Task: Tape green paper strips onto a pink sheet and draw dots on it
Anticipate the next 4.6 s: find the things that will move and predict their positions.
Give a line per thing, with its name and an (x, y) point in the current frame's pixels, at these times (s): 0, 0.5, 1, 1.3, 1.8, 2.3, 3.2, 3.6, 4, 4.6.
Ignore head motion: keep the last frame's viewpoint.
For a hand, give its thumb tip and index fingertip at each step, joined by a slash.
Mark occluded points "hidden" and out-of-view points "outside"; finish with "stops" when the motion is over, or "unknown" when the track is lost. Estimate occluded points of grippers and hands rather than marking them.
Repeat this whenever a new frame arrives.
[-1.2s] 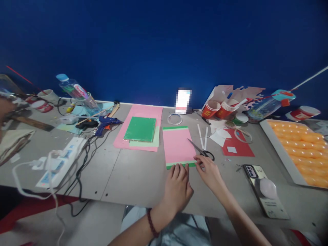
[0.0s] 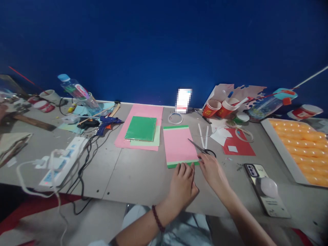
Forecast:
black-handled scissors: (201, 150) (201, 150) (201, 150) (201, 150) (201, 150) (201, 150) (209, 151) (212, 152) (210, 148) (210, 148)
left hand: (186, 184)/(185, 166) (185, 183)/(185, 166) (165, 188)/(167, 171) (164, 187)/(167, 172) (171, 184)/(171, 166) (172, 187)/(174, 173) (169, 185)/(173, 173) (169, 185)/(173, 171) stops
right hand: (193, 163)/(188, 160) (190, 177)/(184, 166) (193, 178)/(188, 165) (194, 178)/(190, 164) (180, 181)/(173, 167) (173, 162)/(164, 161) (180, 130)/(180, 128) (182, 139)/(181, 138) (164, 152)/(163, 140) (175, 145)/(175, 135)

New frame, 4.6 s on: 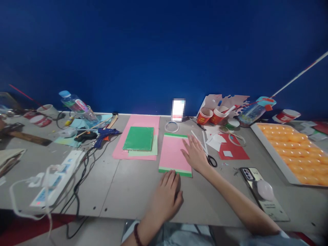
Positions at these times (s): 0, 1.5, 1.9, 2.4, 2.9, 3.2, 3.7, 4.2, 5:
pink sheet with green strips: (175, 154) (180, 154) (181, 154) (178, 151) (180, 154) (182, 155) (182, 155) (182, 155) (178, 157)
black marker pen: (200, 126) (200, 126) (200, 126) (200, 126) (199, 125) (199, 125) (208, 164) (230, 230) (179, 136)
black pen cap: hidden hidden hidden hidden hidden hidden (193, 173) (194, 230) (172, 159)
left hand: (169, 195)/(170, 178) (167, 150)/(158, 139) (167, 150)/(162, 139) (173, 166)/(169, 153) (171, 168)/(170, 156) (167, 163)/(170, 155) (183, 180)/(179, 180) outside/(179, 234) (162, 159)/(162, 154)
right hand: (172, 153)/(172, 143) (168, 145)/(170, 135) (184, 144)/(181, 139) (175, 165)/(170, 153) (191, 132)/(190, 131) (192, 129)/(192, 130) (180, 178)/(184, 175) (200, 231)/(189, 234) (158, 135)/(163, 140)

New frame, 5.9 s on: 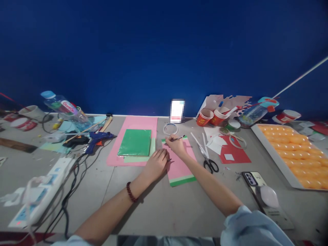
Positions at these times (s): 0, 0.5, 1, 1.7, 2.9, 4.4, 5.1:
black marker pen: (176, 139) (178, 139) (178, 139) (179, 139) (181, 139) (183, 138) (187, 138)
right hand: (157, 140)/(162, 146) (159, 139)/(164, 145) (159, 139)/(163, 145) (160, 139)/(163, 146) (162, 139)/(166, 145) (164, 139)/(169, 145) (166, 138)/(171, 145)

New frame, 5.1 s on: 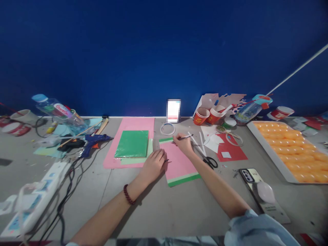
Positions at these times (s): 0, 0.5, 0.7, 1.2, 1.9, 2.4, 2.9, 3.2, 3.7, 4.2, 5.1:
black marker pen: (184, 137) (184, 138) (184, 138) (185, 138) (186, 138) (189, 137) (188, 137) (188, 137) (192, 136) (190, 137) (192, 136)
right hand: (163, 138)/(168, 144) (164, 138)/(168, 145) (163, 138)/(168, 145) (165, 137)/(171, 144) (166, 138)/(170, 144) (169, 137)/(174, 143) (168, 137)/(173, 143) (168, 138)/(173, 143) (171, 136)/(176, 142) (171, 137)/(176, 142) (174, 136)/(179, 141)

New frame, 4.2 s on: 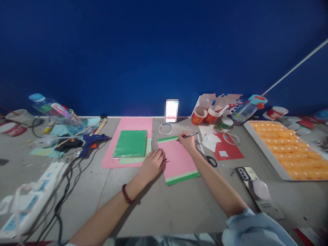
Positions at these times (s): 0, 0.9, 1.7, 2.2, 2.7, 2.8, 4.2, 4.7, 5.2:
black marker pen: (188, 136) (190, 135) (190, 135) (193, 134) (192, 134) (192, 134) (193, 134) stops
right hand: (170, 137)/(174, 141) (172, 136)/(177, 140) (172, 136)/(176, 141) (174, 135)/(177, 139) (174, 136)/(177, 140) (173, 136)/(177, 140) (175, 136)/(179, 140) stops

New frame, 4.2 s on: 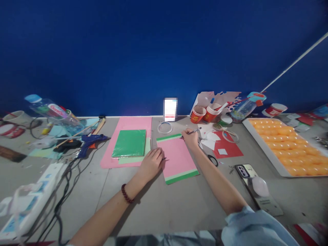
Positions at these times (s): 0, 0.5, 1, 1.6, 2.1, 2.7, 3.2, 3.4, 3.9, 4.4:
black marker pen: (192, 133) (194, 132) (194, 131) (189, 133) (172, 139) (172, 140) (174, 139) (174, 139) (177, 138) (179, 137)
right hand: (174, 135)/(178, 138) (176, 134)/(179, 138) (177, 134)/(179, 138) (171, 131)/(173, 138) (150, 141)/(156, 146) (153, 142)/(158, 147) (156, 140)/(161, 146) (156, 140)/(160, 146) (159, 139)/(163, 145) (161, 138)/(165, 143)

